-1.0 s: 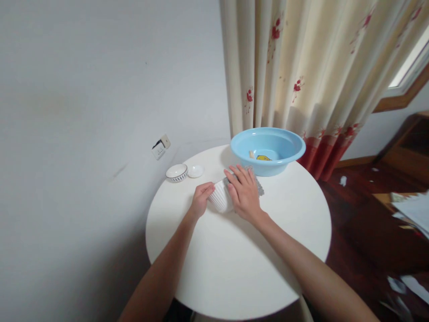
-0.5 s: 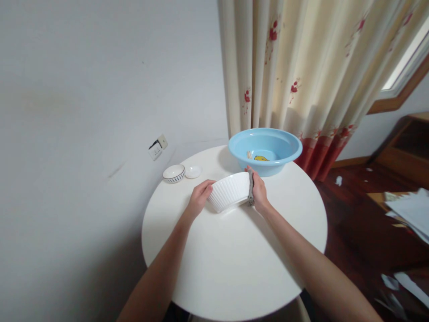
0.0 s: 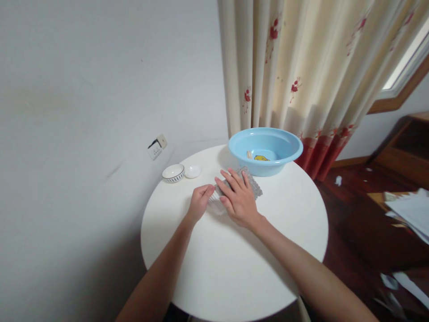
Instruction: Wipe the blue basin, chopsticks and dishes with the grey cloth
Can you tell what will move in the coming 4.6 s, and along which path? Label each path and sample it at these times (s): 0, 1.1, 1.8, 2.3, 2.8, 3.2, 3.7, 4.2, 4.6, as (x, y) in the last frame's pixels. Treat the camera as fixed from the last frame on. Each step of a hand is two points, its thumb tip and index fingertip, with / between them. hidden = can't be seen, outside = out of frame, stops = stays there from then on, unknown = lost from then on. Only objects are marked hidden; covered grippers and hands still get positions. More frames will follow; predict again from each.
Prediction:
large white ribbed bowl: (224, 197) (223, 198) (226, 189) (223, 182) (215, 179) (211, 179) stops
grey cloth: (243, 186) (241, 187) (253, 189) (245, 193) (228, 189) (229, 185) (218, 186) (221, 186) (229, 180)
left hand: (214, 186)/(210, 198) (217, 192)/(213, 201) (199, 185)/(203, 191) (193, 180)/(202, 175) (189, 180)/(197, 173) (185, 180)/(194, 172) (187, 179)/(196, 172) (184, 179)/(194, 172) (189, 179)/(198, 173)
right hand: (223, 195)/(216, 178) (231, 189)/(224, 173) (253, 171)/(246, 165) (252, 180)/(252, 165) (232, 192)/(239, 170) (232, 191)/(229, 179) (213, 214)/(209, 188) (215, 211)/(212, 185) (221, 195)/(222, 173)

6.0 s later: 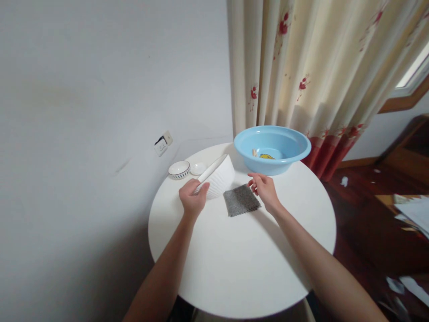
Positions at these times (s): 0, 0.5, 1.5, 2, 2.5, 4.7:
large white ribbed bowl: (217, 178) (229, 191) (272, 143) (271, 144) stops
left hand: (203, 181)/(200, 191) (217, 189)/(214, 199) (214, 183)/(211, 170) (215, 181)/(209, 167) (206, 176)/(201, 164) unknown
right hand: (253, 174)/(247, 176) (253, 191)/(249, 193) (279, 138)/(280, 139) unknown

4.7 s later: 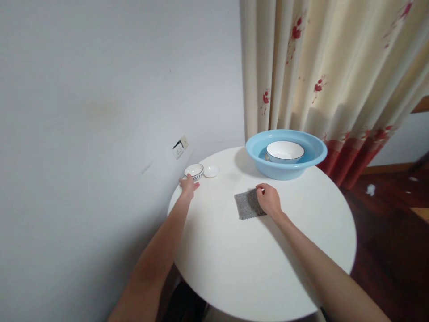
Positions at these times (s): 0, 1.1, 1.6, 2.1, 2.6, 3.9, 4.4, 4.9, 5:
grey cloth: (250, 204) (250, 204) (253, 201) (261, 190) (254, 184) (250, 193) (256, 186) stops
small bowl with black pattern: (194, 172) (221, 172) (232, 178) (235, 179) (243, 181) (239, 182) (226, 181) stops
right hand: (260, 189)/(256, 188) (257, 191)/(253, 191) (241, 214)/(243, 204) (262, 183)/(261, 185) (247, 191)/(242, 189) (259, 184)/(258, 185) (264, 179)/(263, 179) stops

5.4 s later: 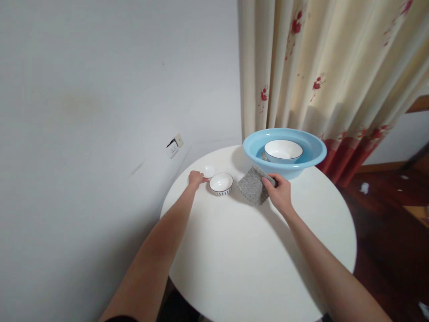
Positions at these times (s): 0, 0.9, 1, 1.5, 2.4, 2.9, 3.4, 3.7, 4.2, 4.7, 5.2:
grey cloth: (254, 186) (255, 187) (253, 188) (256, 189) (261, 195) (259, 191) (257, 196) stops
small white saucer: (208, 172) (243, 182) (243, 181) (246, 183) (248, 189) stops
left hand: (204, 174)/(203, 173) (238, 186)/(235, 184) (238, 186)/(235, 185) (241, 188)/(237, 186) (242, 191)/(238, 189) (241, 189)/(239, 187) (241, 189)/(238, 178) (238, 189)/(239, 179) (242, 192)/(239, 181) (243, 193)/(237, 177) (241, 192)/(237, 176)
right hand: (264, 179)/(263, 178) (263, 180)/(268, 171) (256, 183)/(261, 173) (256, 184)/(271, 169) (265, 179)/(263, 179) (255, 183)/(253, 181) (252, 186)/(252, 187) stops

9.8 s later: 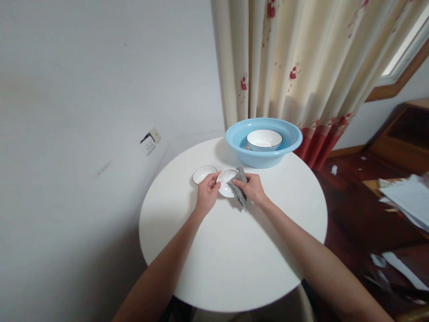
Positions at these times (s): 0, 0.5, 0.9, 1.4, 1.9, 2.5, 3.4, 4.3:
grey cloth: (239, 188) (239, 186) (241, 184) (237, 180) (236, 179) (230, 179) stops
small white saucer: (229, 183) (230, 179) (231, 188) (228, 182) (223, 179) (221, 177) stops
left hand: (221, 183)/(222, 174) (224, 185)/(222, 173) (223, 188)/(227, 174) (220, 184)/(220, 173) (215, 183)/(214, 171) (219, 181)/(214, 172) (221, 178)/(214, 169) (218, 176)/(217, 167)
right hand: (233, 180)/(235, 182) (236, 177)/(238, 181) (235, 180)/(238, 182) (236, 177)/(238, 166) (235, 179)/(232, 171) (224, 188)/(229, 168) (236, 190)/(223, 178) (232, 192)/(217, 178)

